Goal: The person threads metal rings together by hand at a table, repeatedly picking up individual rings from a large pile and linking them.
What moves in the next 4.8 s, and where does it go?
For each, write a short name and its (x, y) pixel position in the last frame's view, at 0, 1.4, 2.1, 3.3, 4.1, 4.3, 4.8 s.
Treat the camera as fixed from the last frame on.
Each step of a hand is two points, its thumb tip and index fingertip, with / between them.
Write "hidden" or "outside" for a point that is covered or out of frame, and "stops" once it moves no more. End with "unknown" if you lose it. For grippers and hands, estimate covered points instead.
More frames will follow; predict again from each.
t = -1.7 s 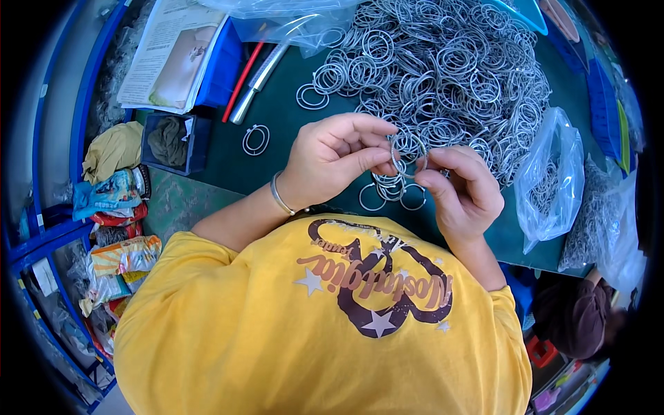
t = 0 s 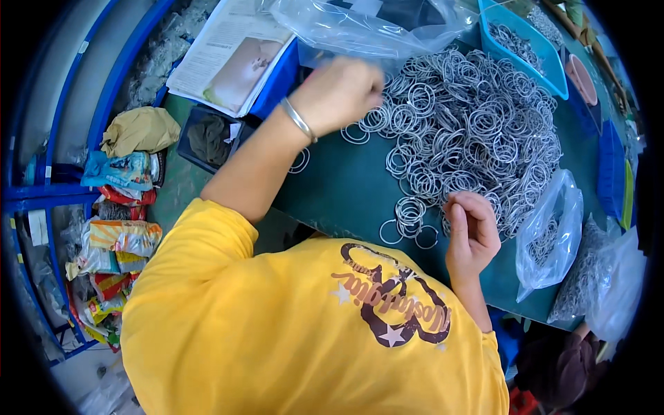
linked silver metal rings: (355, 132) (439, 197) (435, 209) hidden hidden hidden hidden
linked silver metal rings: hidden hidden hidden (410, 189) (432, 202) (434, 206) (437, 208)
left hand: (374, 99)/(372, 86) (417, 184)/(422, 178) (410, 192)/(421, 188) (391, 188)/(389, 180) (416, 196)/(418, 175) (415, 202)/(419, 190) (414, 194)/(422, 191)
right hand: (453, 206)/(455, 198) (445, 202)/(452, 194) (464, 196)/(450, 190) (420, 205)/(432, 185) (459, 194)/(451, 184) (463, 198)/(442, 194) (445, 220)/(446, 210)

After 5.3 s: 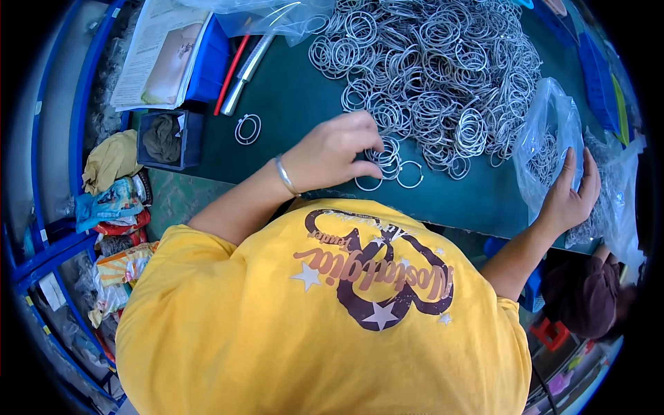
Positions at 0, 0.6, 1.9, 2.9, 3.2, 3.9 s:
linked silver metal rings: (382, 151) (384, 137) (400, 122) (403, 122) (408, 126) hidden
left hand: (378, 165)/(377, 150) (366, 133)/(371, 128) (371, 119)/(375, 108) (370, 120)/(370, 108) (374, 123)/(371, 110) (347, 98)/(348, 91)
right hand: (575, 153)/(582, 151) (397, 147)/(399, 131) (413, 134)/(411, 119) (425, 130)/(427, 115) (445, 118)/(421, 112) (591, 166)/(595, 161)

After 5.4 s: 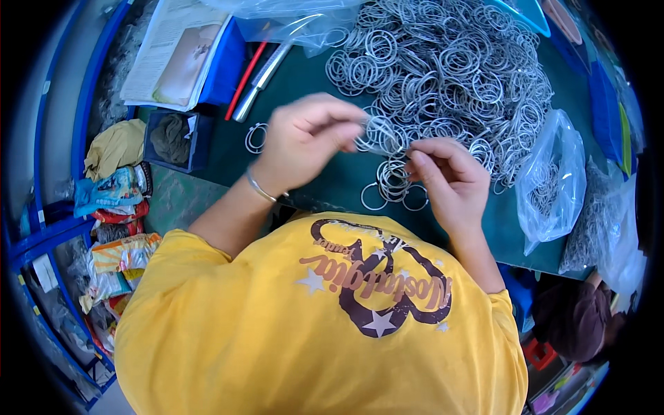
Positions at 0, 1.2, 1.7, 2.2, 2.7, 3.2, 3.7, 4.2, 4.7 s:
linked silver metal rings: (381, 135) (398, 153) (409, 153) (409, 138) (409, 140) (414, 165) (406, 152) (415, 144) (486, 158)
left hand: (354, 129)/(363, 114) (384, 132)/(391, 132) (392, 164)/(400, 122) (382, 138)/(400, 111) (389, 140)/(396, 115) (395, 155)/(404, 141) (397, 160)/(397, 156) (386, 135)/(391, 133) (390, 146)/(392, 136)
right hand: (417, 156)/(414, 143) (412, 143)/(407, 132) (408, 161)/(403, 129) (443, 136)/(433, 121) (433, 135)/(429, 122) (409, 152)/(393, 139) (415, 151)/(411, 131) (431, 148)/(430, 135) (499, 162)/(512, 156)

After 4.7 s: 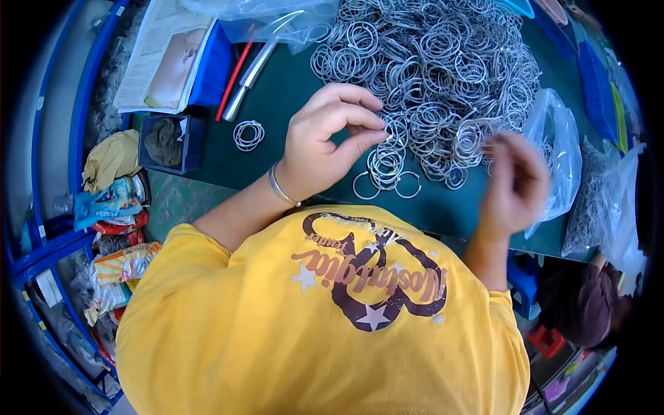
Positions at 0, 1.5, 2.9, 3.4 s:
linked silver metal rings: hidden (394, 143) (395, 130) (406, 133)
right hand: (492, 144)/(504, 137) (405, 159)/(430, 124) (408, 149)/(409, 128) (419, 146)/(421, 128)

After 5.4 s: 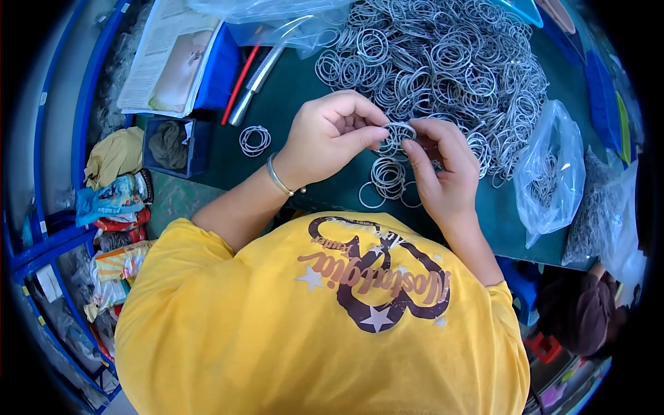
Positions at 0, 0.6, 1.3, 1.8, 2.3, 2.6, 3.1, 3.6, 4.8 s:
linked silver metal rings: (396, 138) (403, 145) (407, 149) (408, 140) (414, 145) (416, 147) (413, 145) (417, 137) hidden
left hand: (381, 133)/(383, 125) (387, 143)/(390, 135) (391, 158)/(390, 144) (384, 151)/(390, 137) (379, 142)/(386, 130) (385, 146)/(390, 139) (390, 152)/(394, 140) (390, 148)/(394, 135) (381, 152)/(384, 141)
right hand: (410, 141)/(415, 125) (411, 150)/(417, 143) (414, 152)/(422, 144) (413, 160)/(421, 147) (420, 164)/(441, 154) (418, 165)/(435, 142) (420, 162)/(432, 149) (423, 161)/(443, 147) (419, 147)/(423, 123)

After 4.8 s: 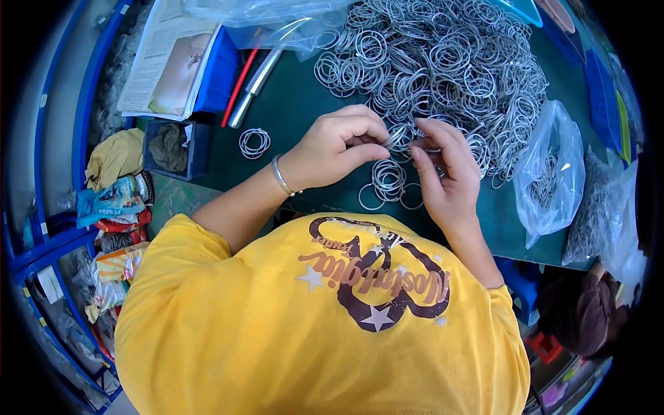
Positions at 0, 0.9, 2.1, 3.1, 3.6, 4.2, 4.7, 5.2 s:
left hand: (381, 154)/(383, 144) (374, 150)/(376, 132) (385, 142)/(391, 131) (392, 153)/(392, 142) (394, 152)/(392, 137) (383, 141)/(387, 123) (380, 138)/(383, 122) (383, 139)/(393, 133)
right hand: (418, 149)/(423, 125) (429, 143)/(428, 134) (411, 152)/(422, 142) (415, 156)/(423, 149) (423, 155)/(423, 150) (422, 156)/(429, 147) (426, 159)/(444, 154) (431, 154)/(434, 143)

